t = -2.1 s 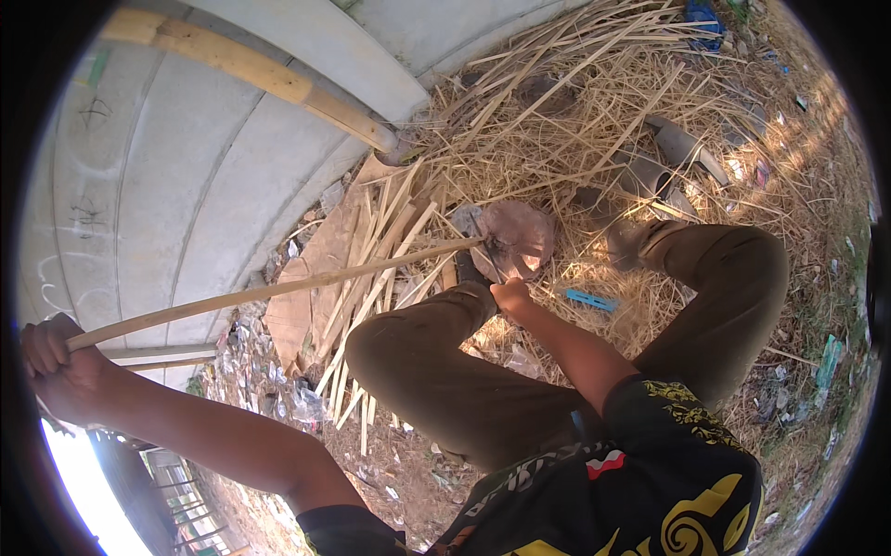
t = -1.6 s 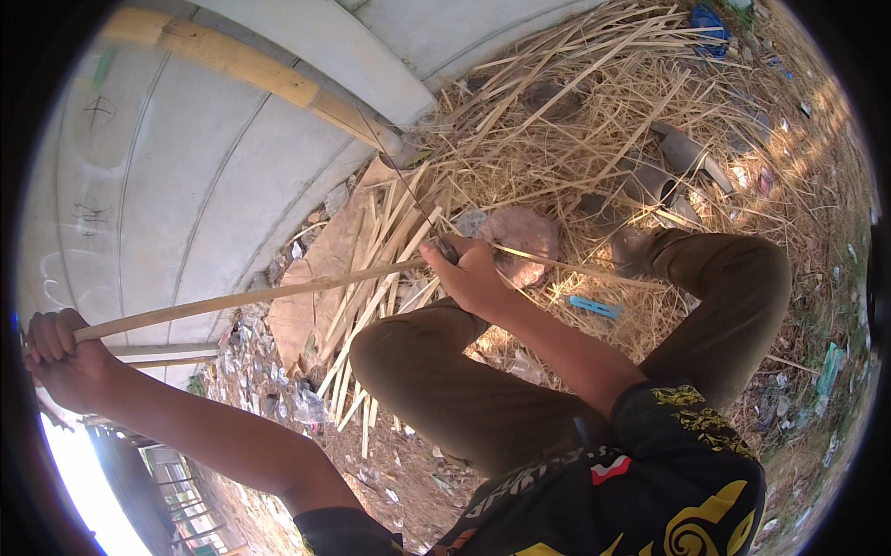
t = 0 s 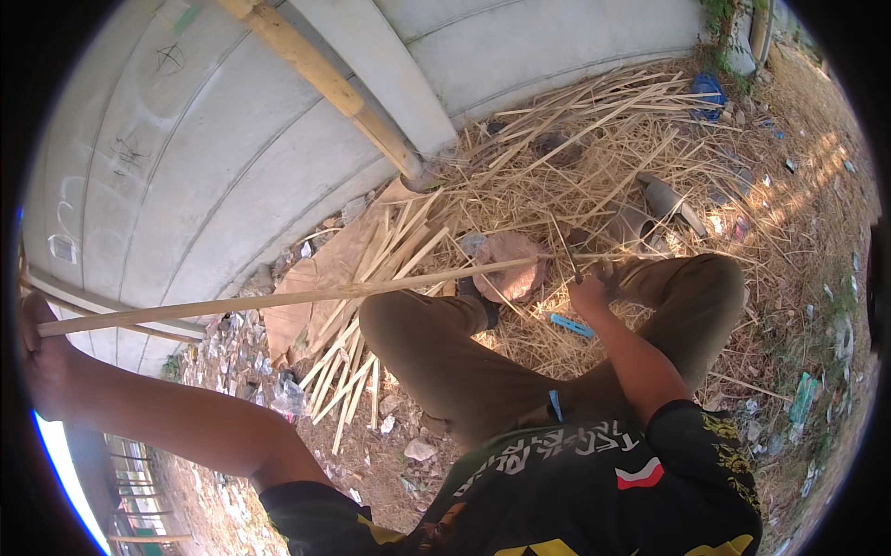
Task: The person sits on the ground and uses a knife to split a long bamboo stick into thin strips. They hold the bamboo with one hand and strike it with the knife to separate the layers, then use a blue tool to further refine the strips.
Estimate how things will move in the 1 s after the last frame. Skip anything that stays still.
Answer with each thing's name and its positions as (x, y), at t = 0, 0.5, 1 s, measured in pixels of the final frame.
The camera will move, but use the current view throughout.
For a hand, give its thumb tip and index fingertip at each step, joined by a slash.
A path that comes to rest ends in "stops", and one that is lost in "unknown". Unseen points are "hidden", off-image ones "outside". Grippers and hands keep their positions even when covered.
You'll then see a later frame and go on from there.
right hand: (568, 280)/(575, 289) (545, 248)/(559, 266) (554, 256)/(562, 273)

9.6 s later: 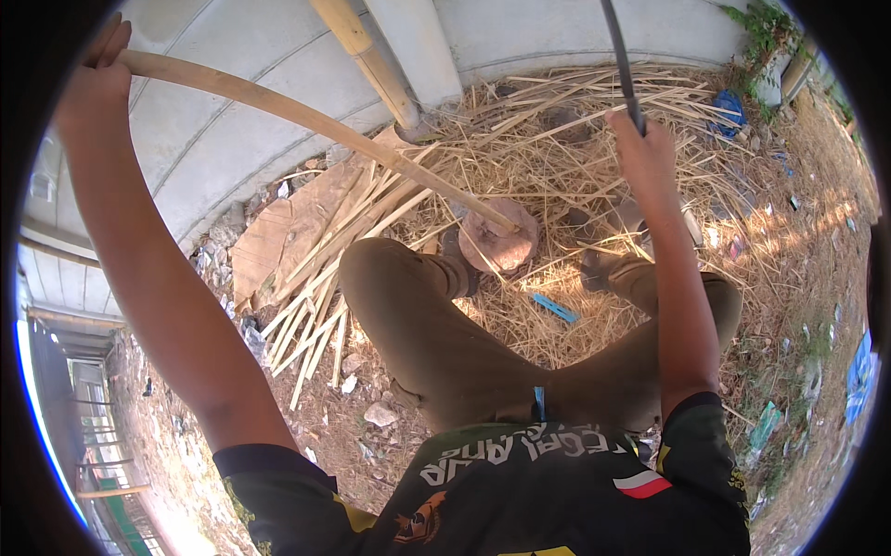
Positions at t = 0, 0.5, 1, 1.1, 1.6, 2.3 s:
black machete knife: (620, 58) (550, 221) (554, 264) (522, 256) (524, 242) (578, 247)
long bamboo strip: hidden hidden hidden (299, 164) (291, 224) (404, 354)
right hand: (611, 124)/(619, 152) (544, 230)/(551, 242) (530, 292)/(534, 301) (514, 282)/(517, 291) (528, 280)/(537, 281) (559, 269)/(560, 276)

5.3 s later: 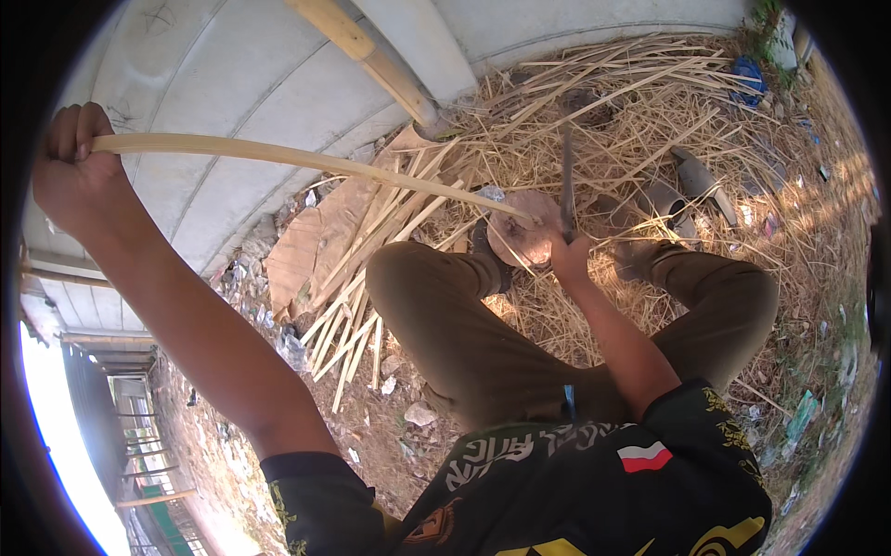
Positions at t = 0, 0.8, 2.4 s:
black machete knife: (568, 188) (566, 201) (567, 251)
long bamboo strip: (317, 161) (300, 173) (302, 166)
right hand: (552, 228)/(555, 241) (545, 219)/(555, 232) (560, 265)/(567, 276)

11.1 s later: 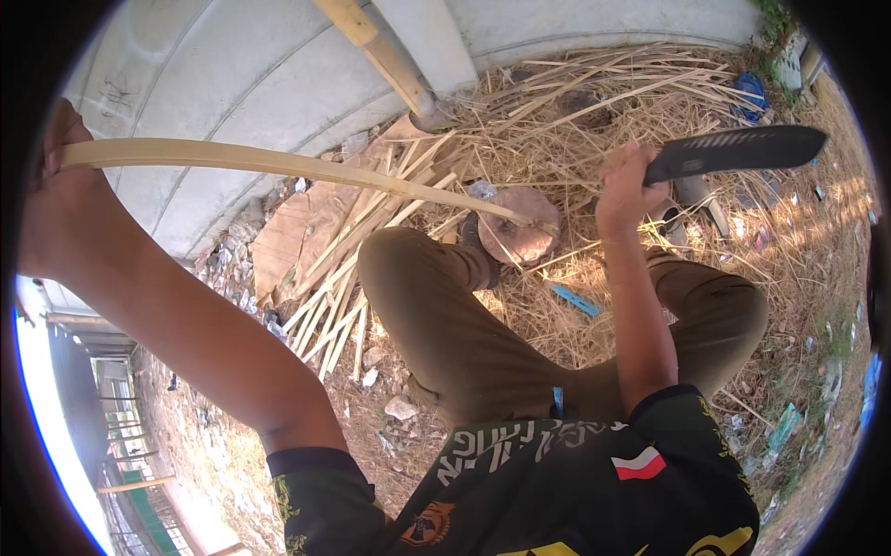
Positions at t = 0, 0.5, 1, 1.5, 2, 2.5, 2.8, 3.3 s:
black machete knife: (731, 150) (659, 47) (564, 120) (564, 206) (561, 272) (760, 128) (565, 239) (550, 255)
long bamboo strip: hidden (306, 180) (306, 179) (295, 173) (304, 167) (299, 172) (312, 156) (312, 152)
right hand: (626, 158)/(624, 183) (608, 93)/(612, 126) (560, 190)/(566, 208) (560, 250)/(564, 261) (557, 261)/(562, 271) (606, 141)/(614, 173) (553, 258)/(558, 266) (549, 294)/(552, 303)

